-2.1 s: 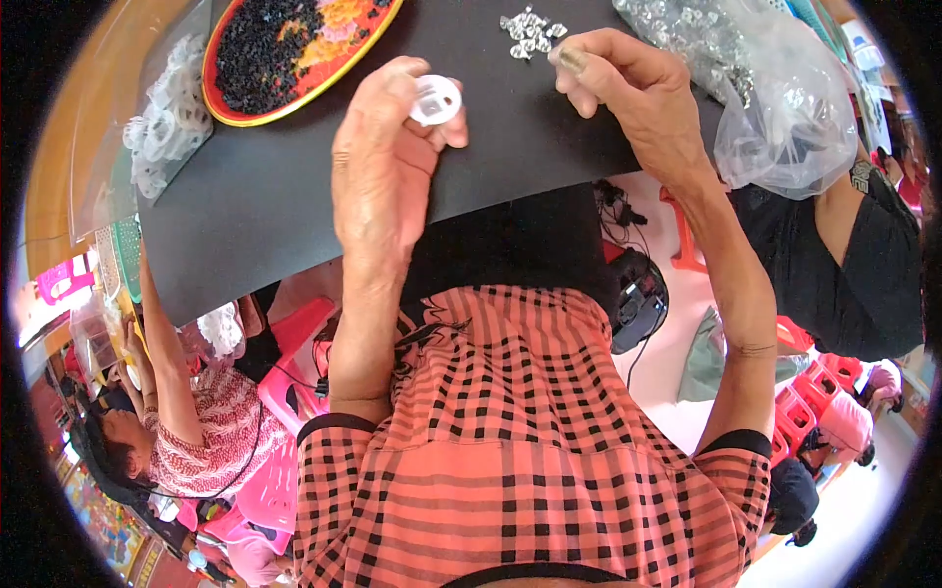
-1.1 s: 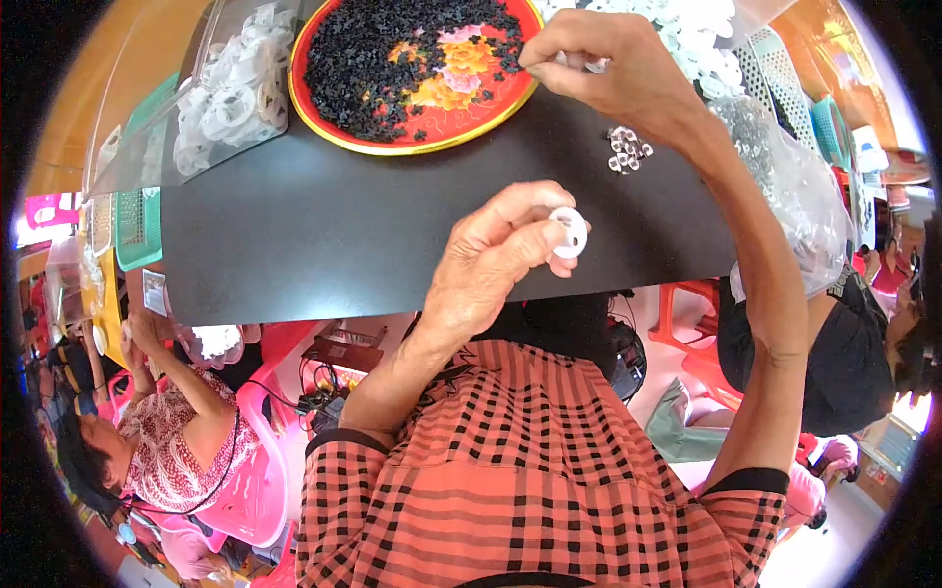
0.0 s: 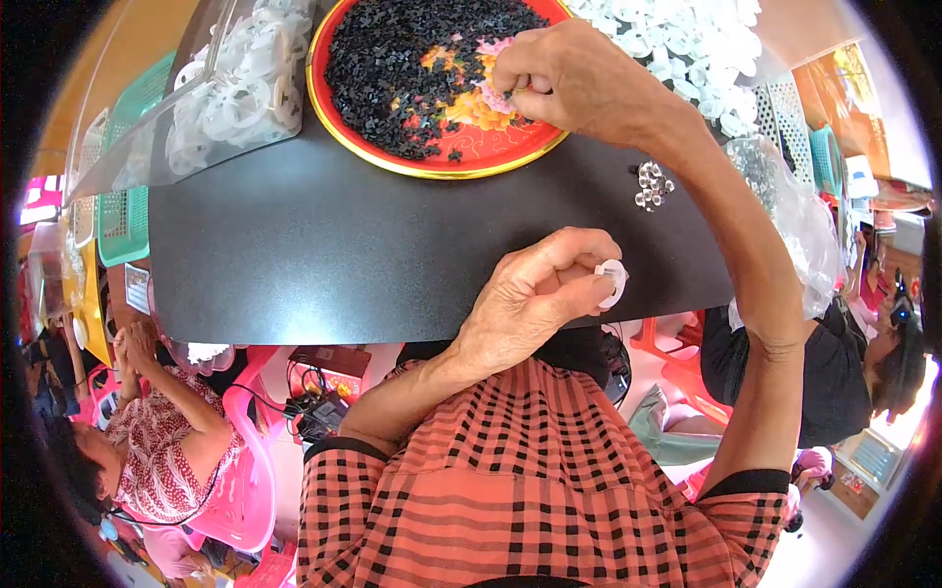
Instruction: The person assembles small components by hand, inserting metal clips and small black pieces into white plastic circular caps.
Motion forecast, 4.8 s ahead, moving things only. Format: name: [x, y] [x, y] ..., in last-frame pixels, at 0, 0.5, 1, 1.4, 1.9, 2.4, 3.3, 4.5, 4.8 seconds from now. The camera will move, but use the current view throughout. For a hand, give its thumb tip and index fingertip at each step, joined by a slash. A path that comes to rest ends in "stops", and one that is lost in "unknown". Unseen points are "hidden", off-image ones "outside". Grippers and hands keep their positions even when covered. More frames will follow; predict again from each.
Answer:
white plastic circular cap: [611, 282] [611, 282] [608, 277] [583, 253] [608, 239] [617, 249] [618, 244] [626, 246] [626, 242]
small black plastic piece: [508, 96] [511, 97] [514, 100] [591, 145] [617, 226] [629, 240] [641, 240] stops
left hand: [605, 284]/[614, 255] [607, 284]/[614, 257] [606, 278]/[614, 251] [567, 241]/[585, 229] [603, 231]/[608, 222] [613, 240]/[618, 233] [605, 220]/[616, 213] [613, 241]/[632, 218] [612, 239]/[628, 216]
right hand: [520, 93]/[505, 85] [518, 102]/[509, 92] [524, 109]/[519, 95] [609, 158]/[594, 144] [635, 230]/[626, 224] [647, 244]/[633, 236] [659, 249]/[649, 247] [653, 251]/[651, 234] [653, 248]/[654, 232]

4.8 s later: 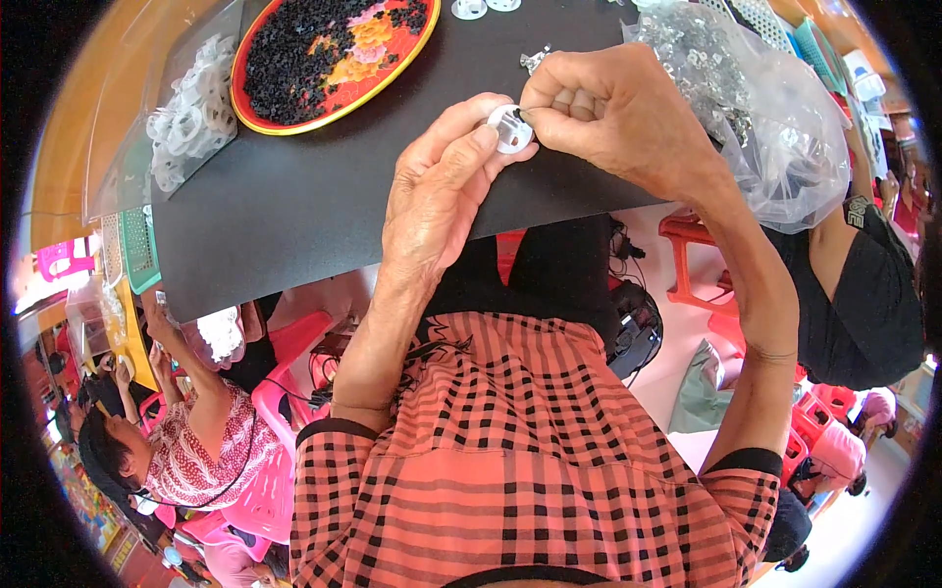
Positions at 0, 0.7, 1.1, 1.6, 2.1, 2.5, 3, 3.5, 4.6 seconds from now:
small black plastic piece: [518, 115] [505, 114] [499, 111] [500, 111] [498, 110] [494, 108] [492, 110] [510, 123] [518, 133]
right hand: [537, 123]/[544, 111] [527, 120]/[536, 111] [523, 116]/[536, 112] [522, 116]/[527, 111] [525, 137]/[517, 109] [521, 137]/[521, 116] [531, 142]/[510, 108] [553, 128]/[526, 112] [546, 139]/[539, 122]

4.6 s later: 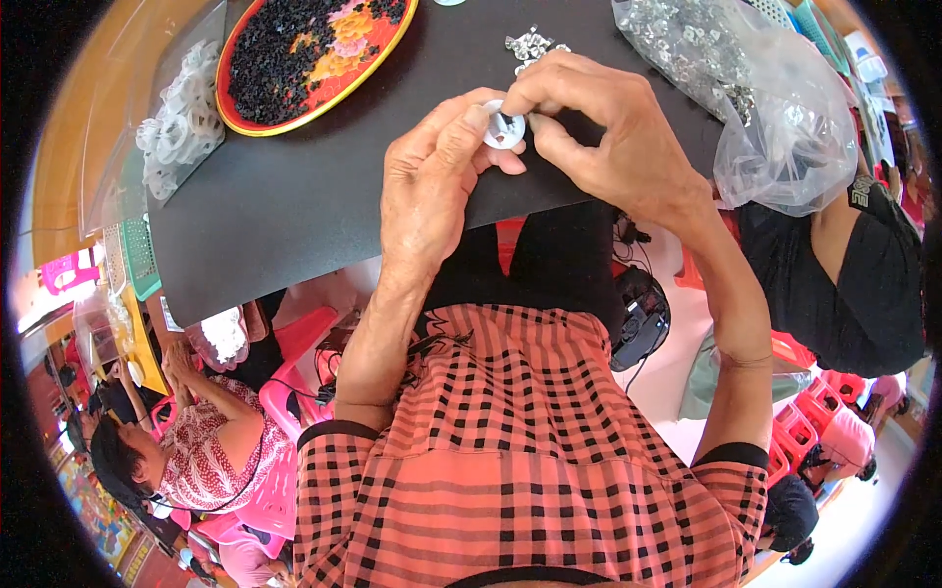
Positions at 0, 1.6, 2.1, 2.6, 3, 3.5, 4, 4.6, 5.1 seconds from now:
small black plastic piece: [506, 119] [521, 127] [523, 133] [503, 114] [501, 113] [498, 112] [504, 118] stops
left hand: [472, 112]/[505, 102] [502, 129]/[518, 108] [505, 133]/[521, 114] [472, 118]/[497, 95] [470, 117]/[497, 96] [468, 110]/[497, 93] [471, 112]/[505, 98] [461, 106]/[504, 100] [472, 113]/[511, 102]
right hand: [536, 123]/[527, 106] [535, 152]/[552, 116] [531, 160]/[549, 126] [524, 154]/[519, 115] [526, 146]/[516, 114] [527, 145]/[520, 112] [546, 131]/[530, 109] [543, 143]/[532, 112] [549, 131]/[538, 88]

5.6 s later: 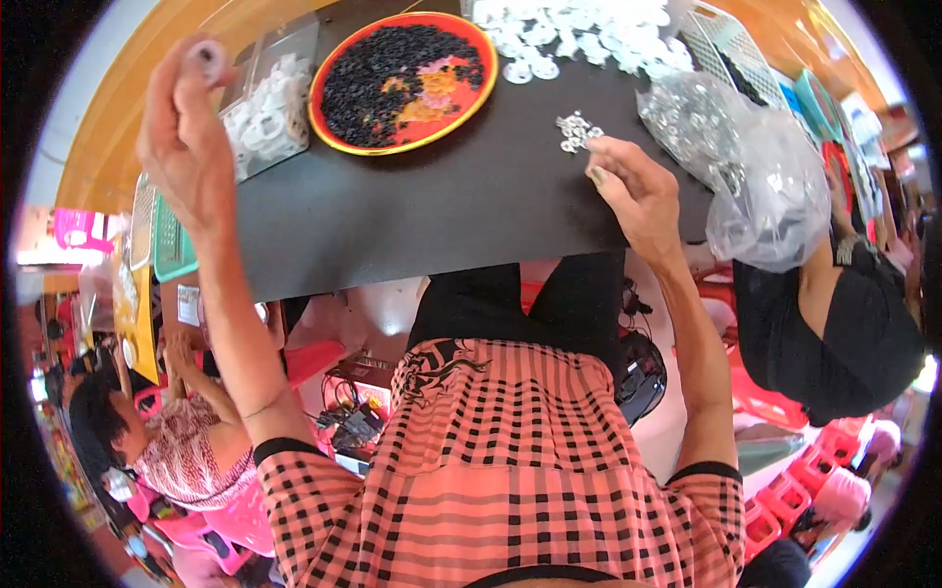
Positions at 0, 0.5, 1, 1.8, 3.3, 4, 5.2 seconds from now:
white plastic circular cap: [545, 68] [545, 68] [542, 68] [558, 166] [571, 190] [523, 184] [534, 188]
left hand: [196, 68]/[210, 42] [348, 111]/[359, 89] [534, 214]/[541, 195] [552, 183]/[552, 153] [545, 183]/[562, 169] [508, 186]/[528, 174] [508, 182]/[528, 168]
right hand: [597, 175]/[592, 148] [590, 168]/[583, 151] [548, 70]/[542, 47] [572, 184]/[568, 164] [584, 185]/[576, 186] [585, 159]/[576, 162] [594, 144]/[594, 140]

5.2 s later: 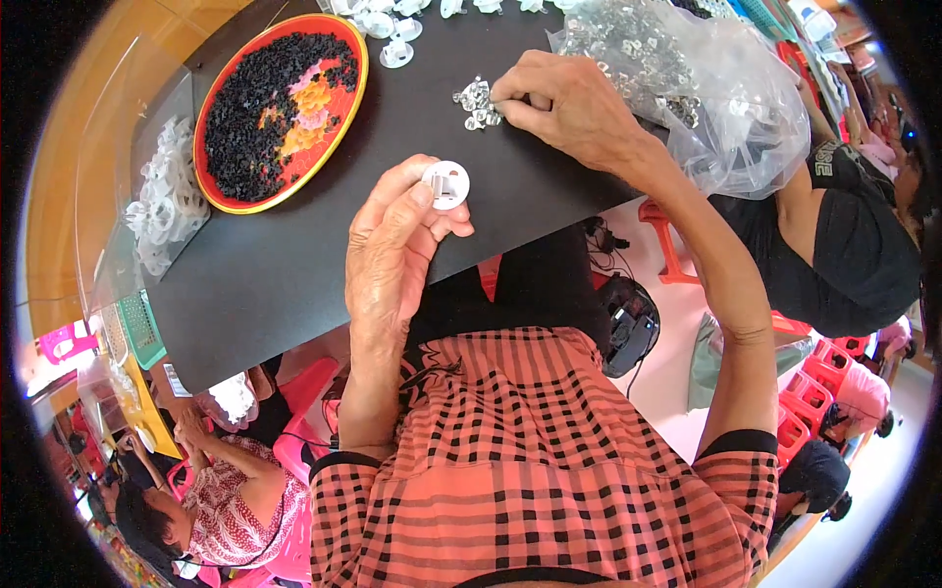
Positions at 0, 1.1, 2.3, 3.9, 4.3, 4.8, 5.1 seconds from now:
white plastic circular cap: [445, 185] [443, 184] [468, 161] stops
small metal clip: [495, 107] [514, 119] [472, 157] [471, 171] stops
left hand: [415, 186]/[437, 159] [415, 185]/[437, 159] [439, 168]/[463, 141] [449, 176]/[476, 154] [452, 181]/[477, 153] [459, 173]/[476, 154] [462, 174]/[474, 159]
right hand: [514, 104]/[514, 99] [533, 115]/[517, 108] [492, 158]/[486, 156] [498, 167]/[477, 153] [502, 166]/[476, 157] [500, 176]/[498, 165] [488, 198]/[496, 177]

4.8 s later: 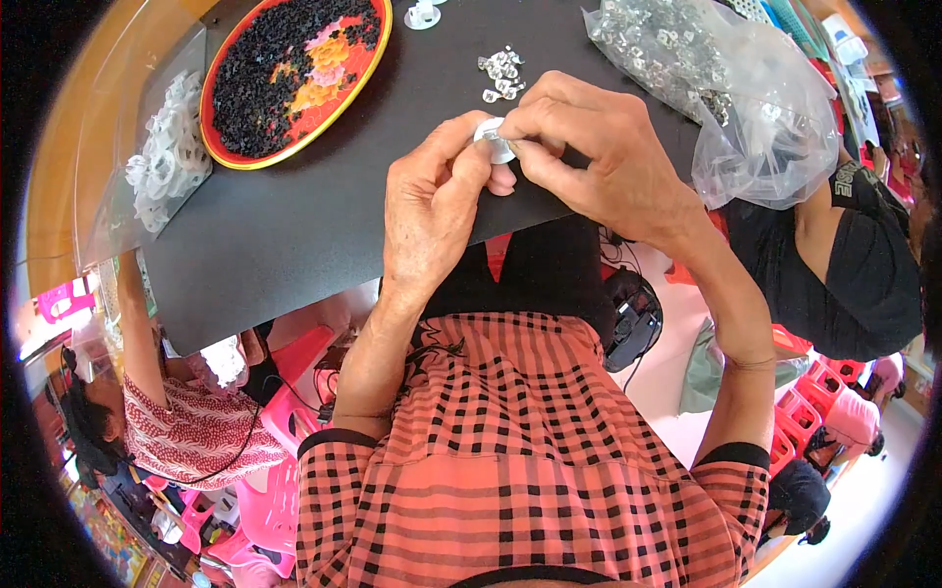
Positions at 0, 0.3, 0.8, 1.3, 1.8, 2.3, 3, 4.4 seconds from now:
right hand: [526, 149]/[526, 137] [512, 171]/[522, 149] [522, 166]/[521, 150] [532, 152]/[524, 134] [552, 138]/[530, 132] [542, 158]/[519, 135] [547, 139]/[520, 123] [545, 144]/[532, 126]

